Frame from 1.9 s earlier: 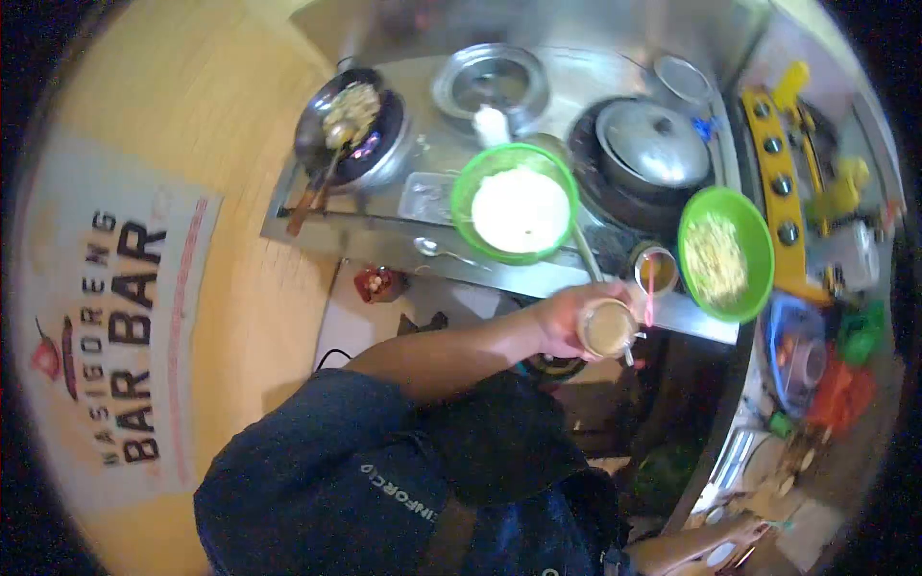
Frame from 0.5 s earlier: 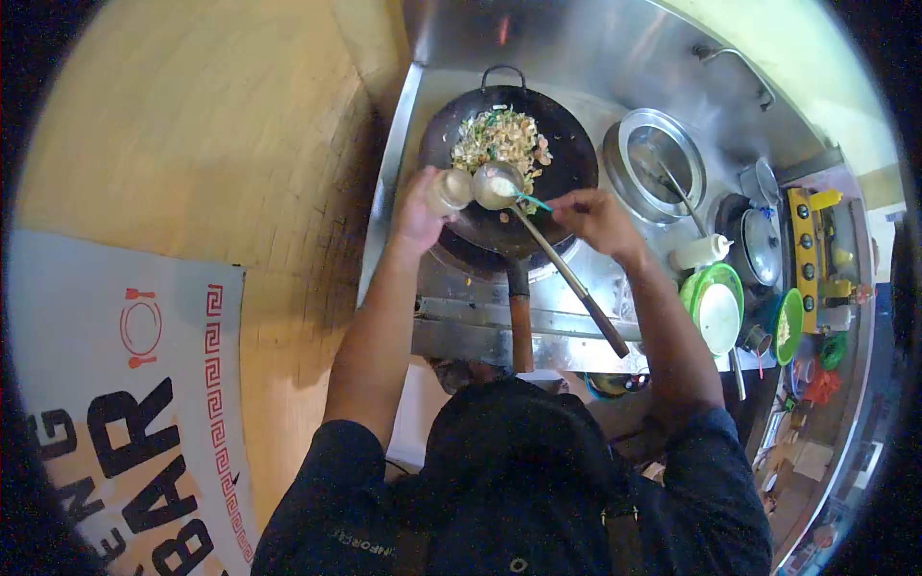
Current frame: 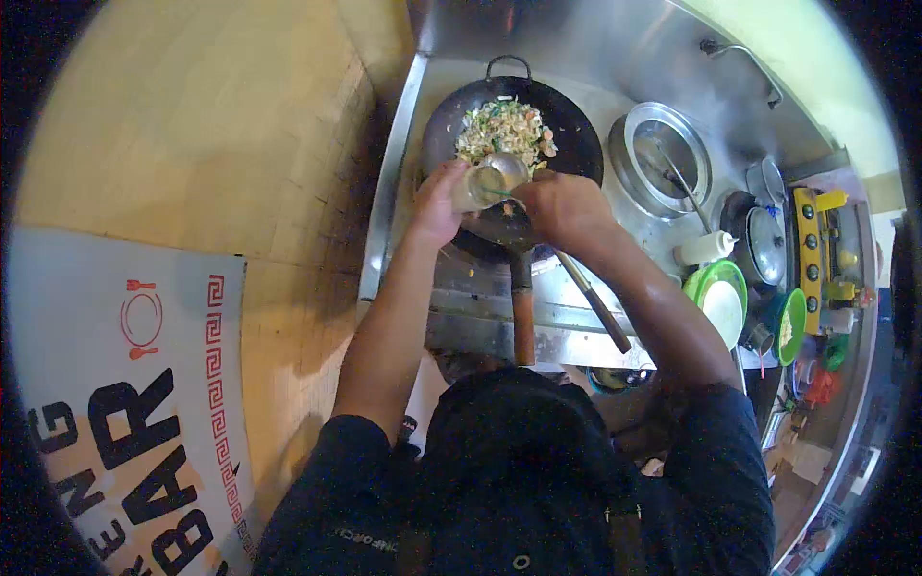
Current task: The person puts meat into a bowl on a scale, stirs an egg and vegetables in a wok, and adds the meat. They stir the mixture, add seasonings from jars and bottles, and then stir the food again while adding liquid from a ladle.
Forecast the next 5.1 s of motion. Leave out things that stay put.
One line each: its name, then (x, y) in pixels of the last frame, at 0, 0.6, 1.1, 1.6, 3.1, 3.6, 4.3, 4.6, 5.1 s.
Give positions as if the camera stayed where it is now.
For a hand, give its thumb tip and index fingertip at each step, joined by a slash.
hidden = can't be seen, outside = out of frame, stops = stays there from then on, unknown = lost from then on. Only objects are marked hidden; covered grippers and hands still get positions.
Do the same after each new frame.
small seasoning jar: (478, 189) (479, 174) (452, 178) (499, 192) (727, 369) (769, 424) (773, 432) (770, 442) (774, 463)
small teal plastic spoon: (503, 194) (518, 186) (549, 168) (518, 204) (764, 435) (768, 460) stops
white jar lid: hidden hidden hidden hidden hidden (761, 463) (782, 439) (775, 448) (776, 463)
left hand: (454, 160)/(466, 163) (461, 143)/(470, 150) (431, 146)/(450, 153) (477, 158)/(497, 166) (736, 358)/(735, 354) (777, 407)/(772, 422) (774, 418)/(768, 428) (774, 433)/(767, 440) (753, 462)/(748, 458)
right hand: (537, 204)/(528, 196) (551, 195)/(542, 191) (585, 199)/(571, 181) (560, 212)/(549, 202) (762, 448)/(768, 444) (766, 452)/(764, 460) (780, 438)/(786, 434) (778, 447)/(777, 446) (777, 455)/(779, 462)

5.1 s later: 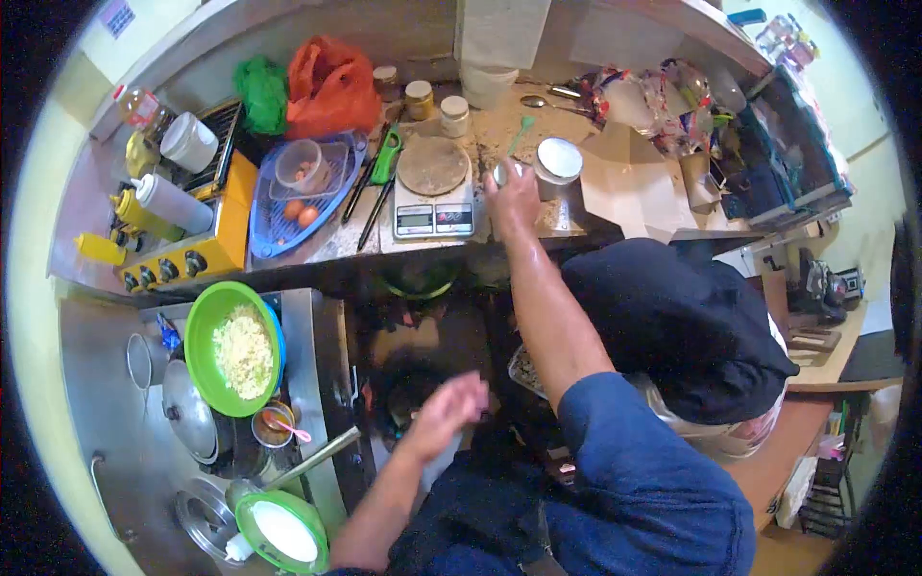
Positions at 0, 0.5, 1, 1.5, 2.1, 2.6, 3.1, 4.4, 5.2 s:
left hand: (469, 397)/(473, 375) outside outside outside outside outside outside outside outside
right hand: (488, 177)/(505, 157) (377, 532)/(370, 505) outside outside outside outside outside outside outside

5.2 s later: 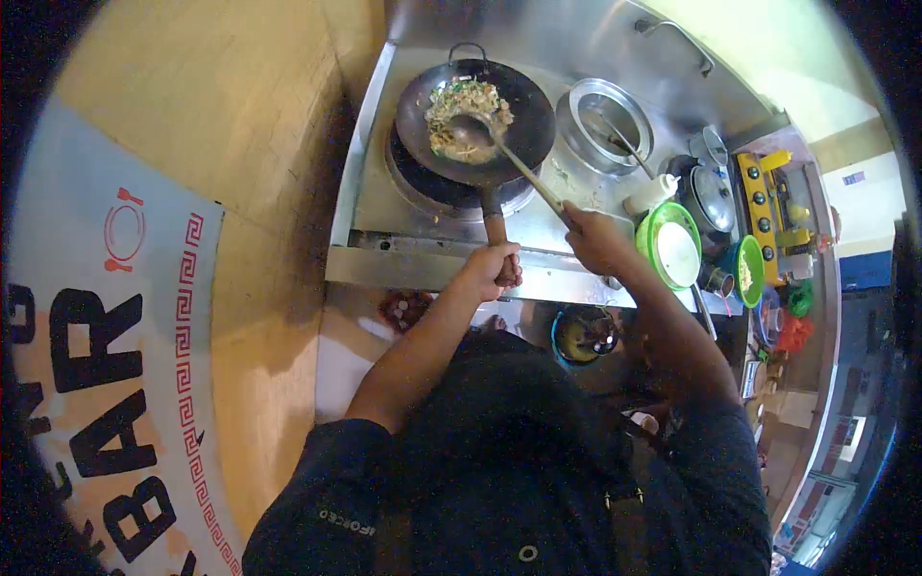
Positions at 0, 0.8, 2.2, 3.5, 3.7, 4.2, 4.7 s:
long metal ladle: (516, 163) (513, 119) (497, 119) (533, 153) (555, 159) (516, 165) (534, 157)
right hand: (578, 226)/(566, 195) (550, 181)/(543, 152) (528, 182)/(518, 157) (607, 209)/(586, 176) (613, 208)/(596, 181) (571, 210)/(556, 181) (594, 219)/(578, 187)

